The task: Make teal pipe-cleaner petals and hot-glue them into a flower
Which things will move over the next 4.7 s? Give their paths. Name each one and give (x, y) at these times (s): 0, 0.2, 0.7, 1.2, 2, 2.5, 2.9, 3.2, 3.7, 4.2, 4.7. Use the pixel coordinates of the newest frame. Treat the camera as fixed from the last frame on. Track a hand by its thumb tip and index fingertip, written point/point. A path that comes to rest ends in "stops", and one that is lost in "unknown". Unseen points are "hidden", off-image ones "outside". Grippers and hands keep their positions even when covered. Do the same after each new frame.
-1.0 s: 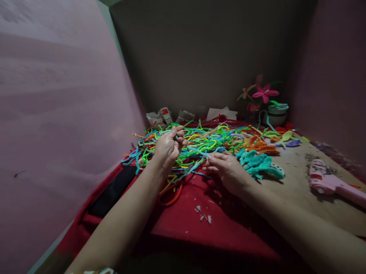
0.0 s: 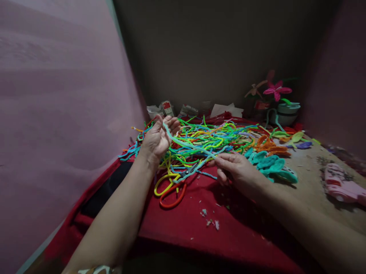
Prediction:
teal pipe cleaner: (186, 145) (197, 140) (188, 129) (185, 130) (289, 146) (276, 145) (270, 139) (270, 153) (271, 144) (251, 147) (245, 148)
scissors with yellow and red handles: (174, 187) (174, 187) (174, 187) (174, 187) (174, 187) (174, 187) (174, 187) (180, 187) (177, 183) (190, 181) (193, 183)
left hand: (163, 116)/(174, 119) (200, 137)/(205, 138) (198, 134)/(204, 135) (193, 130)/(197, 134) (192, 148)/(192, 153) (186, 168)/(183, 173) (169, 132)/(171, 132) (178, 183)/(175, 181) (169, 190)/(168, 185) (178, 188)/(180, 188) (183, 188)/(182, 190)
right hand: (214, 160)/(209, 168) (216, 156)/(211, 164) (213, 160)/(212, 168) (214, 165)/(214, 169) (218, 164)/(218, 165) (229, 156)/(227, 156) (228, 157)/(230, 154) (226, 151)/(226, 150) (225, 151)/(225, 155) (221, 154)/(225, 160) (220, 162)/(223, 166)

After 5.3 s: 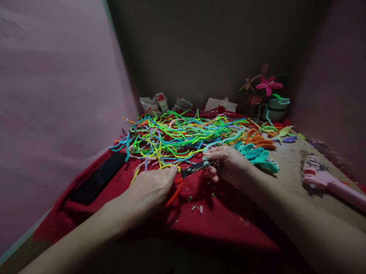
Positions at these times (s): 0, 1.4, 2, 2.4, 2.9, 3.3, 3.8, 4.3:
teal pipe cleaner: (225, 141) (235, 120) (210, 140) (208, 134) (204, 133) (199, 134) (197, 134) (201, 145)
scissors with yellow and red handles: (181, 176) hidden (158, 159) stops
left hand: (168, 181)/(170, 183) (186, 160)/(177, 168) (206, 140)/(205, 140) (214, 140)/(211, 138) (210, 142)/(211, 143) (207, 141)/(208, 141) (205, 139)/(201, 143) (205, 138)/(197, 143)
right hand: (204, 157)/(209, 161) (226, 129)/(225, 131) (215, 138)/(218, 138) (208, 148)/(207, 153) (206, 147)/(207, 158) (206, 149)/(207, 146) (206, 151)/(206, 147) (203, 152)/(202, 153)

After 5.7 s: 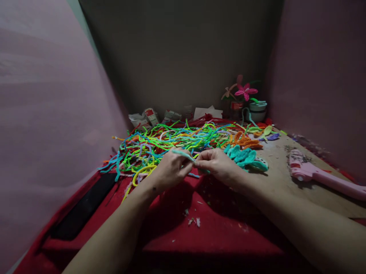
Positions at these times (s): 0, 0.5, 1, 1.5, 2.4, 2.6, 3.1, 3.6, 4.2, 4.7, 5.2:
teal pipe cleaner: (189, 158) (193, 152) (195, 153) (194, 156) (195, 162) (191, 166) (194, 167) (195, 168) (194, 169) (203, 153) (202, 151)
left hand: (193, 163)/(191, 168) (191, 153)/(191, 152) (196, 157)/(191, 166) (192, 153)/(189, 160) (194, 161)/(192, 167) (194, 161)/(191, 168) (195, 159)/(193, 165) (196, 157)/(194, 162) (197, 157)/(191, 166) (205, 171)/(199, 169) (202, 165)/(199, 170)
right hand: (195, 165)/(199, 171) (197, 155)/(199, 162) (197, 162)/(197, 170) (197, 157)/(197, 163) (194, 163)/(196, 170) (193, 168)/(194, 171) (194, 169)/(196, 171) (192, 168)/(196, 173) (192, 168)/(198, 174) (201, 150)/(208, 154) (200, 151)/(208, 152)

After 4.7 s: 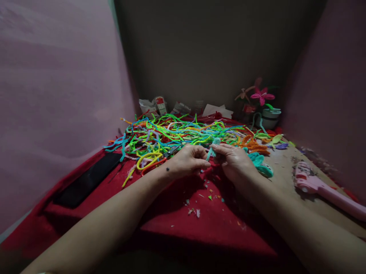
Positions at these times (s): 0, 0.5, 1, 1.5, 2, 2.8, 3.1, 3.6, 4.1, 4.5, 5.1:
teal pipe cleaner: (213, 148) (212, 146) (210, 145) (208, 146) (208, 149) (207, 149) (209, 148) (207, 151) (209, 150) (209, 151) (207, 142)
left hand: (213, 166)/(206, 163) (211, 160)/(206, 164) (208, 157)/(204, 158) (208, 154)/(207, 156) (203, 155)/(203, 158) (202, 156)/(202, 158) (205, 149)/(202, 157) (207, 155)/(202, 150) (209, 155)/(206, 149) (207, 153)/(205, 156) (202, 150)/(201, 153)
right hand: (211, 145)/(217, 150) (210, 146)/(217, 148) (211, 151)/(218, 150) (209, 157)/(208, 151) (210, 160)/(208, 157) (205, 150)/(208, 156) (206, 151)/(206, 152) (206, 149)/(204, 152) (211, 144)/(212, 147) (210, 143)/(211, 147) (209, 150)/(213, 148)

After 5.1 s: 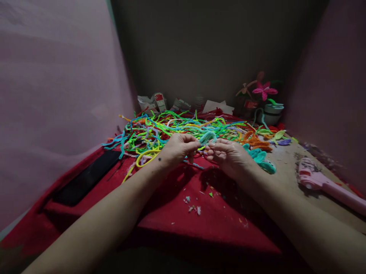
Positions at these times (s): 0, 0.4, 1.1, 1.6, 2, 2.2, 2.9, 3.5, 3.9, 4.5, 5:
teal pipe cleaner: (207, 139) (209, 140) (207, 140) (208, 143) (208, 145) (209, 146) (208, 142) (206, 144) (209, 143) (214, 145) (212, 142)
left hand: (202, 146)/(201, 149) (207, 150)/(203, 153) (205, 148)/(203, 149) (206, 151)/(204, 150) (204, 155)/(202, 157) (204, 154)/(203, 157) (205, 151)/(202, 155) (206, 158)/(199, 160) (207, 152)/(202, 156) (205, 151)/(207, 154) (207, 150)/(205, 155)
right hand: (209, 146)/(214, 144) (208, 145)/(215, 147) (208, 145)/(208, 150) (205, 145)/(213, 154) (211, 141)/(213, 146) (211, 141)/(213, 145) (207, 147)/(207, 147) (205, 149)/(206, 150) (206, 146)/(208, 148) (212, 153)/(214, 153) (209, 149)/(209, 149)

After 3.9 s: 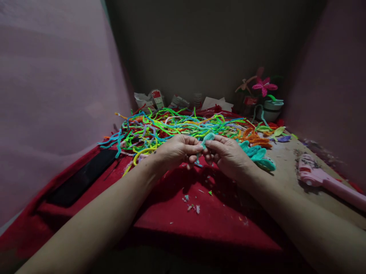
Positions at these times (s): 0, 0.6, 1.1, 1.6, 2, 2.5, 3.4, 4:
teal pipe cleaner: (208, 141) (213, 143) (210, 140) (211, 140) (206, 144) (207, 146) (200, 155) (200, 156)
left hand: (205, 150)/(201, 154) (203, 148)/(206, 152) (206, 148)/(204, 152) (206, 149)/(204, 154) (204, 151)/(202, 154) (206, 151)/(200, 154) (202, 141)/(203, 144) (203, 145)/(202, 149)
right hand: (205, 143)/(207, 145) (211, 151)/(213, 150) (208, 146)/(208, 146) (206, 144)/(210, 151) (210, 137)/(211, 145) (210, 138)/(214, 143) (199, 151)/(194, 156) (195, 152)/(197, 161)

